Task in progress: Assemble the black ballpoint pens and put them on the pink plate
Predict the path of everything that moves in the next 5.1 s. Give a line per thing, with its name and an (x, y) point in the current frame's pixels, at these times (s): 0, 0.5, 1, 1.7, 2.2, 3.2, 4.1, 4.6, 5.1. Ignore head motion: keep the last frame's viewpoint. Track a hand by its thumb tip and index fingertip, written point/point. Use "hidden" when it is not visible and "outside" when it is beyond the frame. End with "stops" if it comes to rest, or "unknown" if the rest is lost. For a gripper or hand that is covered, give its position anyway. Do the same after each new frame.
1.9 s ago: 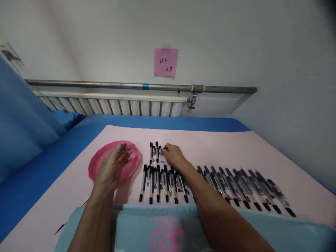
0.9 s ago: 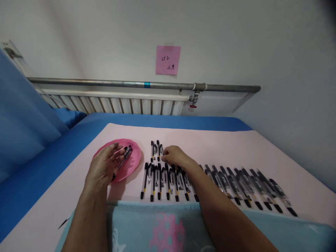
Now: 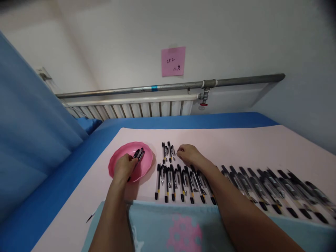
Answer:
black ballpoint pen with clear barrel: (134, 158) (135, 156) (152, 154) (151, 163) (149, 161) (150, 159) (154, 158) (182, 147) (178, 150)
thin black ink refill: hidden hidden hidden hidden hidden hidden hidden (128, 153) (139, 158)
clear and black pen cap: hidden hidden (144, 140) hidden hidden hidden hidden (113, 159) (125, 160)
left hand: (137, 159)/(134, 160) (136, 158)/(134, 163) (147, 147)/(149, 146) (139, 147)/(144, 146) (135, 146)/(139, 144) (134, 146)/(136, 142) (137, 147)/(137, 148) (114, 149)/(113, 149) (128, 149)/(127, 149)
right hand: (179, 153)/(177, 154) (180, 150)/(177, 152) (152, 160)/(153, 165) (153, 165)/(153, 171) (151, 161)/(150, 167) (149, 159)/(148, 163) (151, 160)/(153, 161) (181, 146)/(178, 147) (178, 150)/(177, 149)

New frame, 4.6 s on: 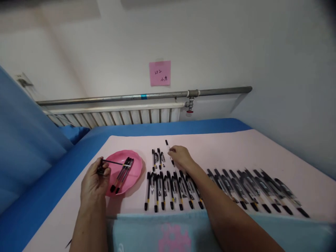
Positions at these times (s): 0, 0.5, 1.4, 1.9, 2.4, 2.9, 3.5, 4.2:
black ballpoint pen with clear barrel: (170, 153) (167, 157) (164, 157) stops
thin black ink refill: (117, 163) (128, 167) (145, 168) (171, 154) (169, 158) (167, 156) (167, 156) hidden
clear and black pen cap: (100, 170) (113, 171) (133, 172) (132, 173) (135, 175) (134, 174) (132, 177) (140, 171)
left hand: (101, 159)/(100, 159) (117, 159)/(116, 159) (140, 160)/(138, 161) (138, 163)/(137, 159) (140, 165)/(140, 159) (139, 161)/(140, 159) (139, 159)/(142, 160) (142, 159)/(144, 155)
right hand: (170, 152)/(167, 153) (168, 156)/(167, 156) (148, 171)/(146, 172) (171, 152)/(169, 152) (171, 153)/(169, 154) (142, 170)/(139, 170) (172, 163)/(171, 166) (140, 175)/(137, 175)

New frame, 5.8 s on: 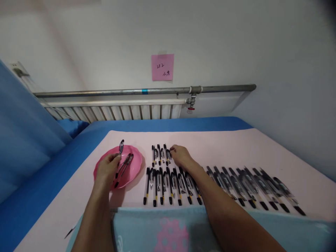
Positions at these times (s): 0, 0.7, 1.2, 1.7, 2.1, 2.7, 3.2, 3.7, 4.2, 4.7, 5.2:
black ballpoint pen with clear barrel: (119, 160) (141, 158) (141, 164) (139, 166) (138, 164) (138, 162) (137, 164) (140, 160) (175, 150) (174, 153) (172, 155)
thin black ink refill: hidden hidden hidden hidden hidden hidden hidden (121, 150) (120, 158) (143, 166) (146, 165)
clear and black pen cap: (121, 146) (131, 147) (103, 155) (114, 157) (111, 156) (110, 156) (109, 157) (104, 158) (100, 160) (122, 159) (130, 159)
left hand: (121, 155)/(121, 156) (132, 150)/(134, 148) (113, 151)/(109, 151) (124, 150)/(127, 149) (122, 150)/(124, 147) (122, 149)/(123, 147) (121, 150)/(123, 146) (115, 151)/(115, 149) (106, 152)/(106, 152) (133, 153)/(132, 155) (142, 156)/(140, 158)
right hand: (172, 151)/(169, 151) (144, 166)/(144, 170) (146, 169)/(145, 174) (142, 172)/(143, 172) (139, 169)/(141, 170) (139, 165)/(140, 165) (140, 163)/(140, 168) (142, 161)/(144, 164) (176, 152)/(174, 155) stops

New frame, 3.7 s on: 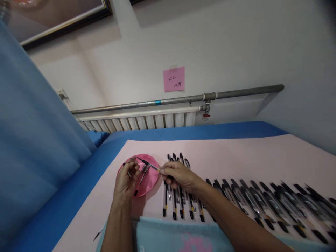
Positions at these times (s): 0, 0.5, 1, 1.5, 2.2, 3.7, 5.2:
black ballpoint pen with clear barrel: (158, 169) (193, 160) (191, 164) stops
thin black ink refill: (140, 160) (139, 167) (162, 176) (164, 175) (197, 161) (192, 163) (192, 163)
clear and black pen cap: (126, 167) (123, 169) (143, 167) (150, 168) (160, 175) hidden (188, 158)
left hand: (135, 160)/(135, 158) (127, 161)/(127, 161) (151, 163)/(151, 164) (160, 165)/(158, 167) (164, 166)/(168, 167) (164, 167)/(168, 167) (164, 164)/(167, 161)
right hand: (161, 170)/(162, 174) (194, 162)/(192, 165) (192, 165)/(191, 164) (192, 164)/(190, 166) (194, 161)/(192, 161) (194, 167)/(189, 167) (191, 163)/(187, 161)

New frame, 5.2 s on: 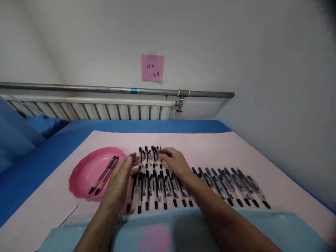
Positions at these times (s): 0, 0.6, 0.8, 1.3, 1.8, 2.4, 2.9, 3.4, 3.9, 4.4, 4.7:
clear and black pen cap: (157, 150) (167, 156) (167, 159) (165, 158) stops
left hand: (131, 157)/(135, 154) (127, 156)/(132, 157) (126, 156)/(131, 157) (129, 157)/(133, 158) (127, 157)/(132, 158) (128, 158)/(133, 159) (130, 159)/(134, 159) (132, 161)/(135, 160) (129, 160)/(131, 159) (105, 168)/(102, 171) (106, 172)/(105, 172)
right hand: (160, 156)/(157, 153) (170, 156)/(169, 156) (171, 159)/(169, 160) (167, 157)/(166, 156) (170, 160)/(166, 160) (170, 164)/(166, 162) (169, 164)/(166, 162) (169, 164)/(166, 162) (169, 162)/(166, 162) (171, 159)/(168, 158) (171, 159)/(168, 159)

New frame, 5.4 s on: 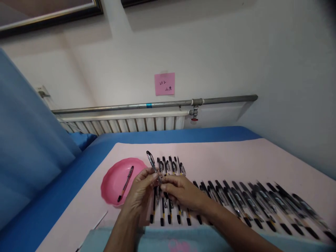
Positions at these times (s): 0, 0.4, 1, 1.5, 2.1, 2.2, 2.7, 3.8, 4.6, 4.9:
black ballpoint pen with clear barrel: (158, 174) (155, 186) (156, 186) (156, 187) (156, 186) (157, 187) (158, 188) (176, 173) (187, 166) (185, 168)
clear and black pen cap: (150, 158) (144, 170) (120, 172) (132, 171) (132, 172) (132, 171) (134, 172) (135, 173) (127, 176) (128, 176)
left hand: (157, 173)/(156, 168) (140, 165)/(143, 164) (125, 166)/(124, 166) (143, 167)/(146, 167) (142, 167)/(145, 166) (142, 167)/(145, 166) (144, 169)/(147, 167) (147, 171)/(147, 170) (137, 168)/(135, 168) (138, 169)/(136, 168)
right hand: (162, 185)/(159, 191) (162, 194)/(163, 200) (162, 195)/(162, 199) (161, 196)/(163, 197) (160, 187)/(158, 193) (160, 189)/(160, 194) (160, 191)/(159, 195) (176, 174)/(173, 176) (187, 167)/(186, 163) (185, 167)/(184, 165)

